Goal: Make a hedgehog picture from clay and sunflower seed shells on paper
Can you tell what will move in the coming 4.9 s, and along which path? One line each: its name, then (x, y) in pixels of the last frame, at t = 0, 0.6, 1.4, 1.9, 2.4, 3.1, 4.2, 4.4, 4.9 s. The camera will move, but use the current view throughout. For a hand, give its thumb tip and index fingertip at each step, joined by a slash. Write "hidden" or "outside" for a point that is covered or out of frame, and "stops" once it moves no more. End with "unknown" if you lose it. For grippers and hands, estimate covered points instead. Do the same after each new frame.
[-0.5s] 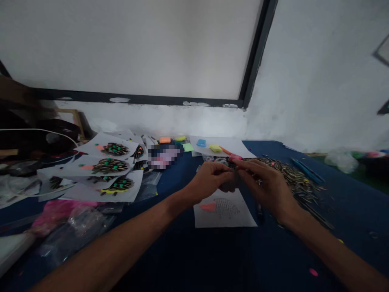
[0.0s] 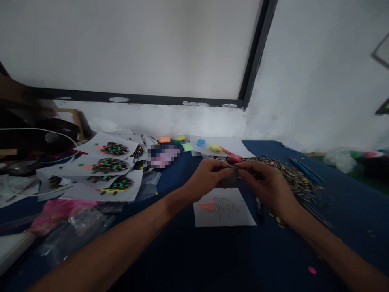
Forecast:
flat gray clay piece: (230, 178) (229, 179) (234, 174) (236, 175) (237, 176) (236, 178) (235, 178) (236, 177) (237, 174)
left hand: (235, 171)/(238, 176) (235, 167)/(234, 173) (237, 175)/(235, 174) (235, 174)/(234, 175) (238, 179)/(235, 181) (240, 182)/(241, 188) (240, 186)/(238, 184) (240, 190)/(238, 189) (236, 182)/(234, 185)
right hand: (239, 171)/(233, 167) (239, 173)/(232, 172) (238, 171)/(241, 179) (240, 169)/(242, 175) (239, 168)/(240, 174) (233, 175)/(233, 175) (238, 171)/(240, 180) (238, 171)/(240, 180) (242, 164)/(242, 173)

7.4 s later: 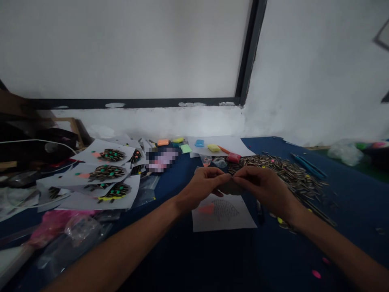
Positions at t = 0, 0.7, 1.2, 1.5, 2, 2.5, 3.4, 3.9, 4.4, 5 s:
flat gray clay piece: (231, 186) (228, 182) (232, 184) (235, 182) (237, 181) (238, 180) (234, 182) (232, 179) (234, 181) (236, 187)
left hand: (233, 175)/(232, 183) (230, 175)/(228, 178) (232, 179)/(230, 184) (232, 179)/(229, 183) (232, 181)/(228, 188) (233, 184)/(229, 188) (232, 185)/(230, 187) (228, 177)/(229, 179) (235, 182)/(238, 182) (235, 181)/(237, 188)
right hand: (234, 177)/(233, 184) (232, 178)/(230, 179) (227, 183)/(230, 185) (226, 186)/(230, 183) (226, 187)/(226, 179) (229, 185)/(229, 177) (229, 184)/(229, 179) (234, 176)/(231, 173) (236, 175)/(231, 174) (234, 176)/(231, 179)

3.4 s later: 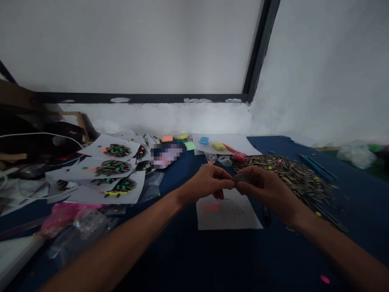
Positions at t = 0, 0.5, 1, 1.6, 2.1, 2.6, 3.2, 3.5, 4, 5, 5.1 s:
flat gray clay piece: (241, 182) (240, 179) (241, 182) (243, 187) (243, 190) (241, 183) (240, 179) (240, 179) (241, 182) (237, 202) (235, 204)
left hand: (239, 186)/(237, 187) (235, 177)/(236, 178) (242, 182)/(245, 182) (242, 182)/(244, 188) (242, 185)/(247, 189) (239, 175)/(242, 182) (243, 184)/(245, 185) (243, 181)/(243, 185) (246, 185)/(245, 188) (214, 183)/(221, 185) (214, 183)/(221, 186)
right hand: (235, 184)/(236, 178) (242, 176)/(237, 172) (243, 175)/(238, 174) (241, 176)/(238, 179) (242, 176)/(237, 176) (242, 176)/(237, 175) (241, 176)/(238, 178) (243, 175)/(239, 176) (239, 177)/(239, 179) (228, 194)/(230, 197) (226, 195)/(229, 200)

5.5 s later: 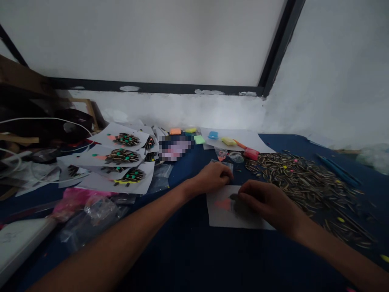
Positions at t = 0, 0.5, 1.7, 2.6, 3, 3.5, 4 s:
flat gray clay piece: (243, 205) (241, 205) (239, 206) (237, 206) (235, 204) stops
left hand: (226, 179)/(234, 182) (225, 178)/(233, 182) (226, 178)/(233, 182) (221, 185)/(232, 185) (221, 185)/(231, 186) (224, 186)/(230, 189) (224, 187)/(229, 189)
right hand: (238, 194)/(240, 202) (238, 193)/(238, 198) (239, 201)/(236, 207) (237, 206)/(227, 210) (239, 213)/(231, 217) (239, 209)/(227, 212) (237, 210)/(229, 215)

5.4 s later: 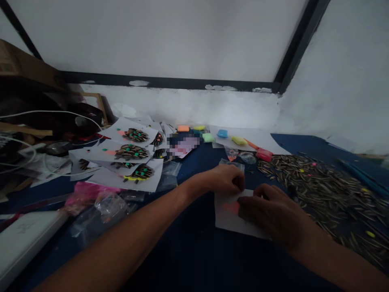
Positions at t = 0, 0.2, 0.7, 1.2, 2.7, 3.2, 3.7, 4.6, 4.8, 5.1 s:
right hand: (250, 204)/(237, 201) (250, 205)/(238, 201) (255, 214)/(241, 205) (264, 212)/(244, 204) (287, 224)/(262, 217) (285, 220)/(257, 213) (285, 222)/(244, 212) (274, 225)/(243, 219) (270, 226)/(243, 224) (271, 231)/(241, 225)

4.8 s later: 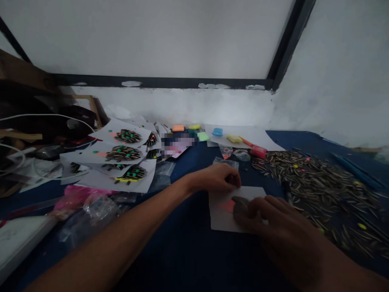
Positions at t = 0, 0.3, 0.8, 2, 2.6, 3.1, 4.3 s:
left hand: (232, 188)/(239, 190) (231, 188)/(239, 190) (231, 188)/(239, 190) (229, 187)/(240, 191) (231, 185)/(242, 191) (231, 185)/(242, 191) (243, 225)/(243, 192)
right hand: (262, 222)/(235, 221) (263, 227)/(234, 223) (265, 224)/(234, 220) (276, 231)/(244, 215) (279, 233)/(242, 218) (287, 226)/(247, 212) (281, 224)/(253, 217)

